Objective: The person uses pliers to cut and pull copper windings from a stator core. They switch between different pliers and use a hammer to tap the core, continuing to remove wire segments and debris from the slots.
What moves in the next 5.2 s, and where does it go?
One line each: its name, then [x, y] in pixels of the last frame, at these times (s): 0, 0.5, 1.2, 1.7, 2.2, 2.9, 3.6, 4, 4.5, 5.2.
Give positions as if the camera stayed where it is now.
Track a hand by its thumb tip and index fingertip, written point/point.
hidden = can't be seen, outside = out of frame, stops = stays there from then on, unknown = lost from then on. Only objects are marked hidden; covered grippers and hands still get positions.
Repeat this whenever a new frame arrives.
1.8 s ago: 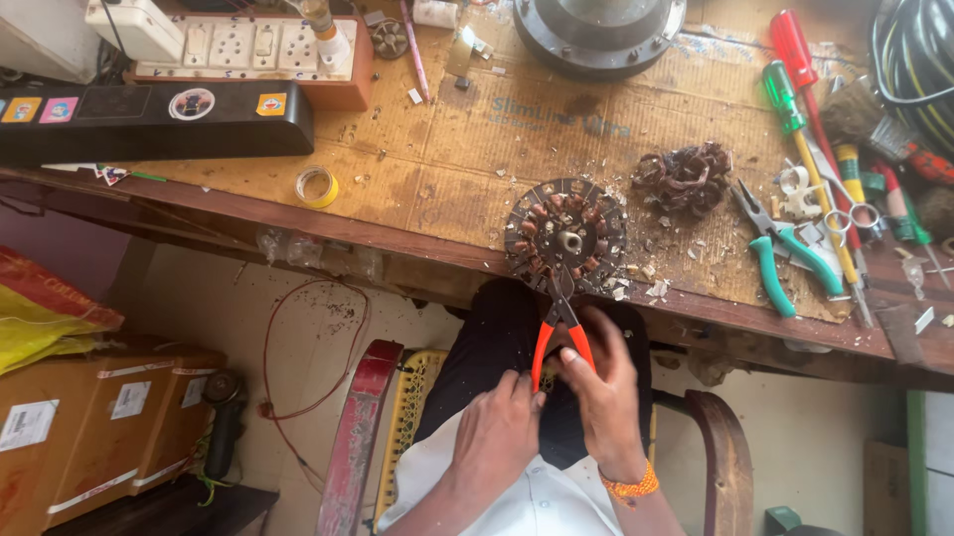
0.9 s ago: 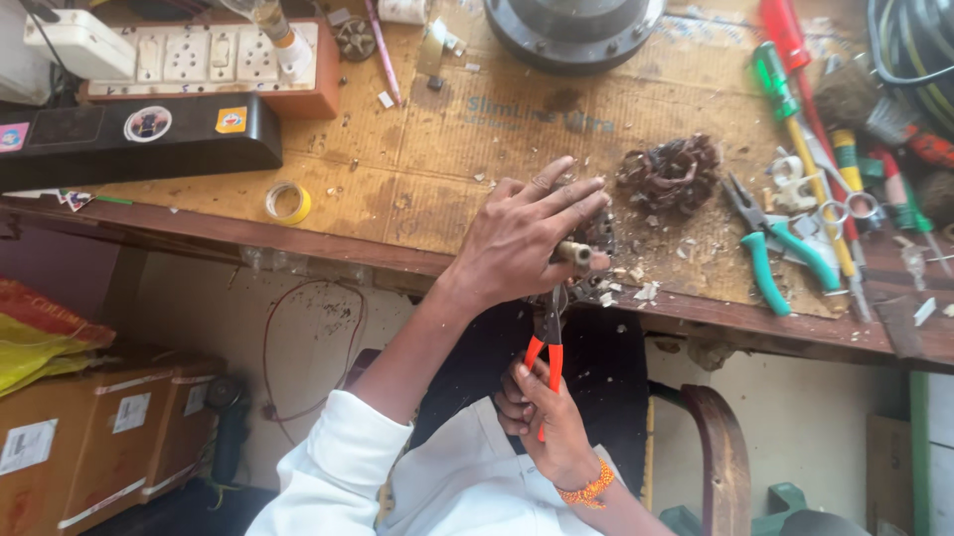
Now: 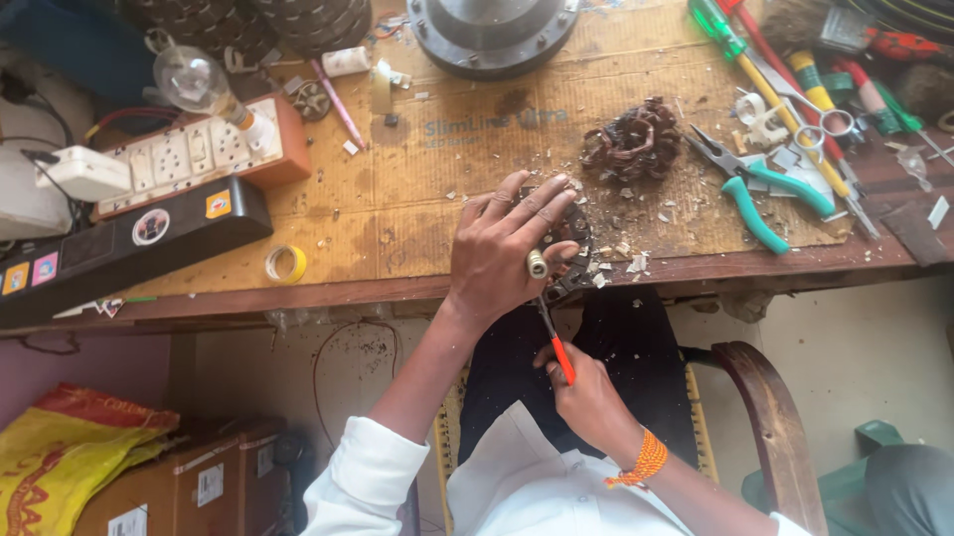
round stator core with copper windings: [540, 244] [537, 243] [522, 235] [522, 235] [518, 232] [538, 237] [536, 230] [524, 230] [522, 229] [533, 225]
orange-handled cutting pliers: [556, 344] [592, 350] [664, 367] [620, 316] [554, 320] [545, 309] [554, 310] [548, 308] [542, 313] [547, 324]
left hand: [581, 245]/[569, 192] [580, 251]/[576, 201] [536, 274]/[497, 205] [574, 349]/[582, 398] [532, 265]/[484, 173] [574, 223]/[584, 190] [587, 254]/[573, 163] [535, 386]/[524, 386] [503, 336]/[462, 256] [578, 238]/[565, 185]
right hand: [558, 365]/[544, 364] [580, 374]/[578, 378] [680, 387]/[644, 368] [631, 335]/[622, 330] [596, 345]/[579, 308] [572, 329]/[574, 293] [584, 335]/[561, 295] [567, 350]/[565, 312] [548, 347]/[518, 360] [525, 364]/[521, 372]

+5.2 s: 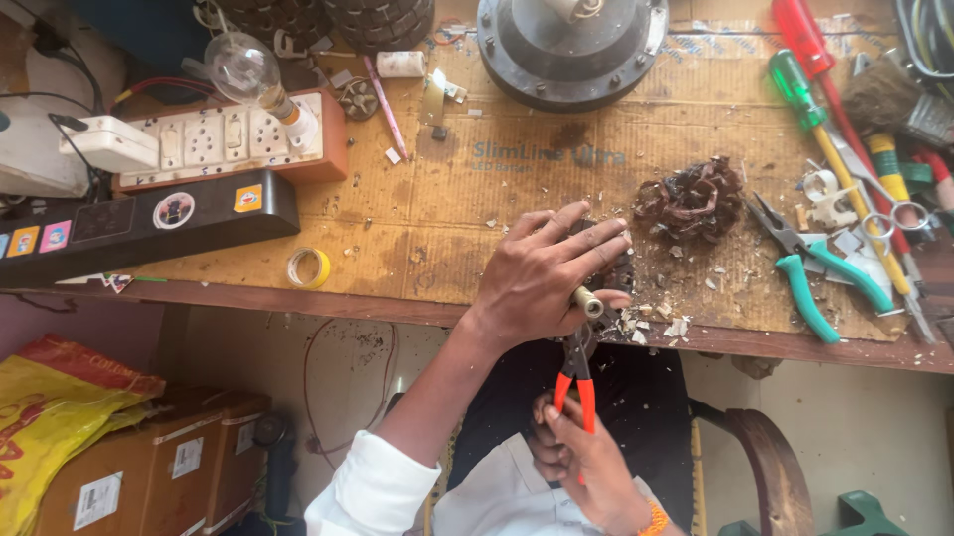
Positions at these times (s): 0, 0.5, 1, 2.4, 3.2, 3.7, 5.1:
round stator core with copper windings: [580, 275] [580, 277] [564, 293] [572, 279] [589, 270] [562, 280] [578, 271]
orange-handled cutting pliers: [575, 374] [588, 367] [659, 449] [583, 358] [578, 350] [570, 360] [583, 369]
left hand: [630, 301]/[621, 239] [628, 294]/[626, 247] [554, 363]/[546, 280] [626, 290]/[623, 248] [651, 296]/[659, 221] [556, 445]/[546, 426] [643, 291]/[628, 233]
right hand: [548, 413]/[541, 420] [600, 401]/[592, 372] [663, 459]/[668, 431] [622, 389]/[618, 353] [606, 385]/[596, 351] [596, 419]/[594, 353] [571, 410]/[558, 415]

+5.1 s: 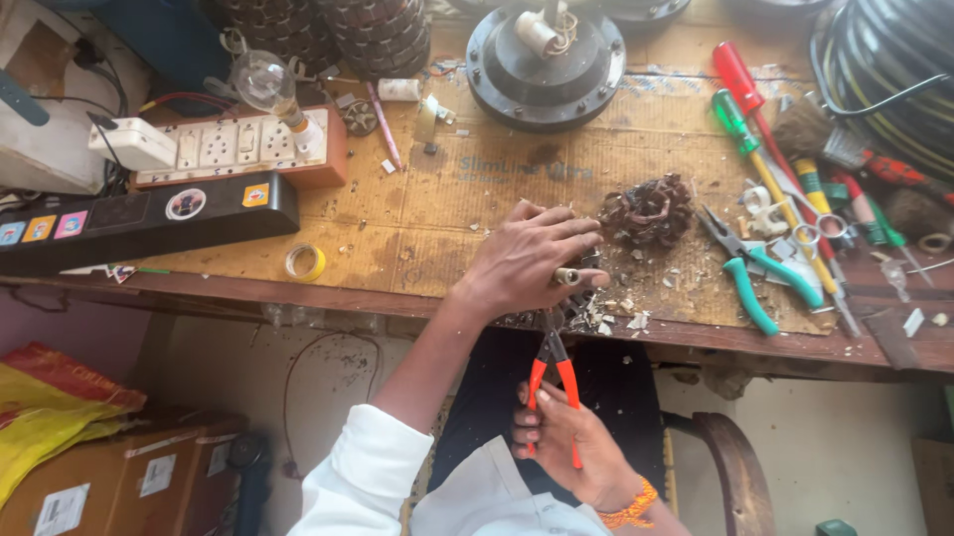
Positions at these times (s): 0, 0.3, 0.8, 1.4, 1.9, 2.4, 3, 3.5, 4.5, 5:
round stator core with copper windings: [550, 272] [546, 275] [551, 279] [548, 274] [531, 275] [531, 275] [534, 269] [536, 271] [528, 279] [538, 282]
orange-handled cutting pliers: [553, 359] [553, 360] [561, 360] [656, 406] [615, 360] [573, 362] [545, 332] [541, 340] [538, 357] [543, 362]
left hand: [604, 285]/[593, 240] [593, 276]/[595, 242] [587, 266]/[590, 257] [565, 305]/[578, 230] [578, 391]/[588, 448] [518, 351]/[508, 318] [570, 268]/[578, 226] [578, 277]/[583, 235] [535, 444]/[514, 444] [581, 293]/[579, 230]
right hand: [541, 396]/[529, 402] [531, 400]/[520, 403] [562, 388]/[554, 377] [643, 418]/[631, 408] [622, 381]/[636, 343] [612, 383]/[599, 353] [576, 360]/[579, 324] [574, 364]/[578, 341] [541, 383]/[513, 392] [522, 387]/[522, 396]

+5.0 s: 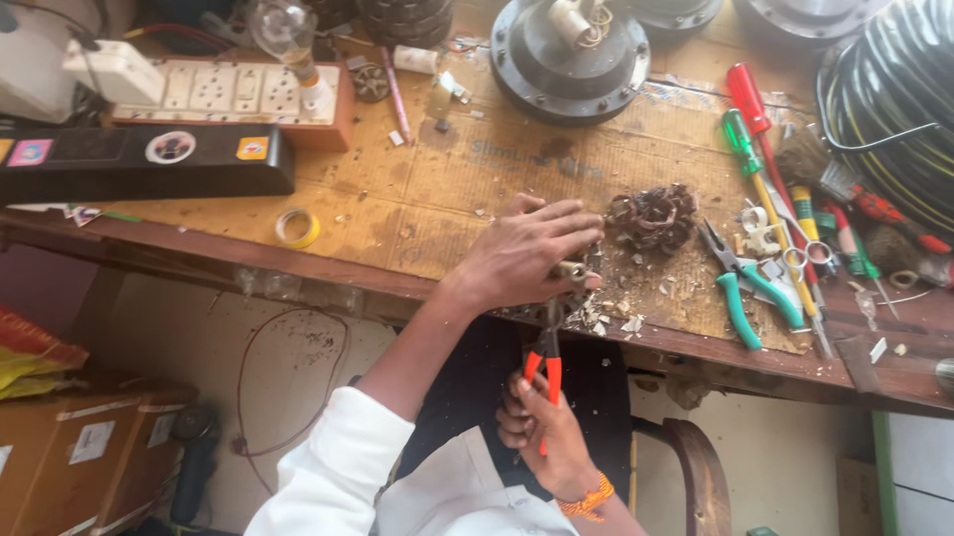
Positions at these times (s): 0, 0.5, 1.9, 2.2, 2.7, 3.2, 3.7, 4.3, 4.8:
round stator core with copper windings: [550, 271] [552, 261] [546, 256] [546, 256] [546, 256] [556, 267] [553, 258] [569, 265] [539, 255]
orange-handled cutting pliers: [546, 354] [568, 355] [712, 327] [643, 334] [587, 345] [571, 327] [561, 327] [564, 333] [543, 328]
left hand: [599, 288]/[603, 222] [590, 268]/[595, 238] [525, 302]/[509, 241] [588, 397]/[615, 415] [522, 330]/[506, 277] [596, 259]/[608, 228] [606, 276]/[622, 239] [630, 289]/[684, 233] [495, 352]/[479, 336]
right hand: [521, 378]/[519, 387] [561, 395]/[531, 390] [690, 362]/[667, 332] [656, 366]/[656, 333] [630, 376]/[623, 336] [608, 362]/[602, 332] [584, 361]/[588, 340] [598, 366]/[599, 331] [579, 385]/[570, 333]

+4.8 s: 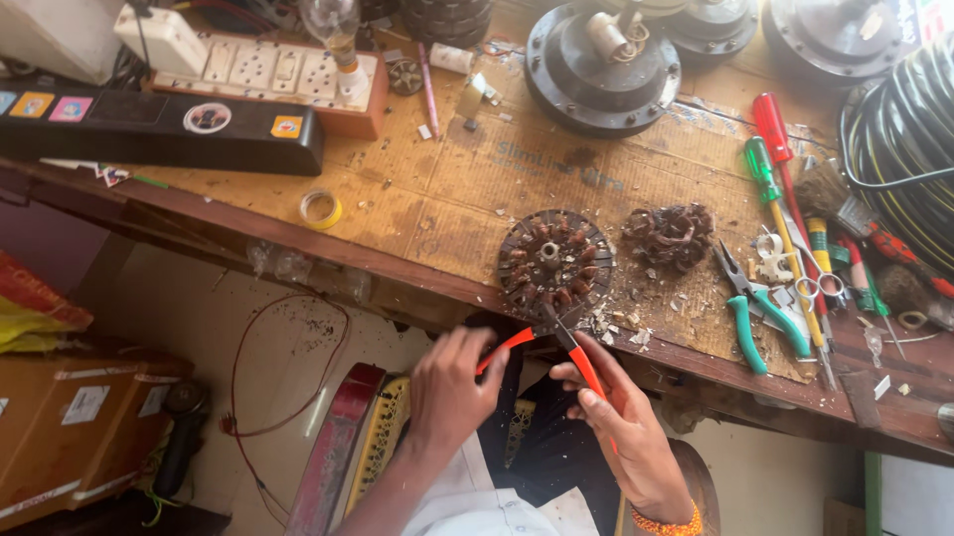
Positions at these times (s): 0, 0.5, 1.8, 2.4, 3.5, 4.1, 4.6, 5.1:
round stator core with copper windings: [555, 265] [555, 265] [568, 260] [569, 253] [574, 254] [571, 265] [560, 264] [561, 259]
orange-handled cutting pliers: [553, 332] [558, 341] [699, 426] [806, 282] stops
teal-handled needle-nose pliers: [748, 296] [748, 296] [748, 296] [748, 296] [748, 296] [753, 307] [741, 350] [596, 361]
left hand: [502, 353]/[488, 337] [525, 430]/[516, 417] [572, 279]/[584, 215] [587, 233]/[578, 226] [545, 316]/[564, 173] [546, 345]/[574, 207] [553, 345]/[573, 203] [565, 332]/[580, 202]
right hand: [583, 391]/[577, 341] [558, 379]/[563, 344] [675, 432]/[704, 392] [858, 297]/[878, 282] [545, 316]/[580, 220] [750, 327]/[775, 280] [763, 363]/[765, 333] [624, 374]/[617, 338]

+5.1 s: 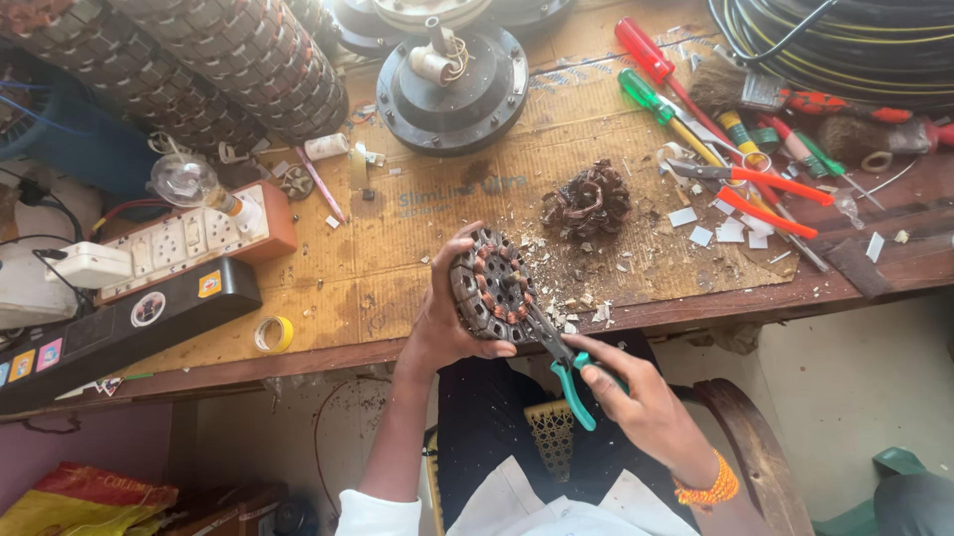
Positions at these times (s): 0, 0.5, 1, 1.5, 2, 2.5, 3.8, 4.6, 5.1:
teal-handled needle-nose pliers: [568, 363] [550, 371] [556, 371] [566, 373] [564, 372] [569, 374] [639, 263] [566, 359] [534, 363]
small copper winding segment: hidden hidden hidden hidden [526, 323] [533, 319] [586, 208] hidden hidden
left hand: [513, 358]/[468, 237] [519, 350]/[471, 237] [515, 361]/[473, 245] [524, 357]/[473, 251] [523, 357]/[474, 251] [529, 359]/[478, 253] [519, 355]/[460, 257] [503, 350]/[454, 235] [502, 362]/[456, 249]
right hand: [585, 371]/[573, 336] [547, 380]/[558, 350] [576, 395]/[519, 368] [557, 393]/[558, 387] [559, 405]/[538, 359] [571, 384]/[578, 405] [627, 259]/[635, 229] [591, 358]/[571, 338] [551, 366]/[546, 347]

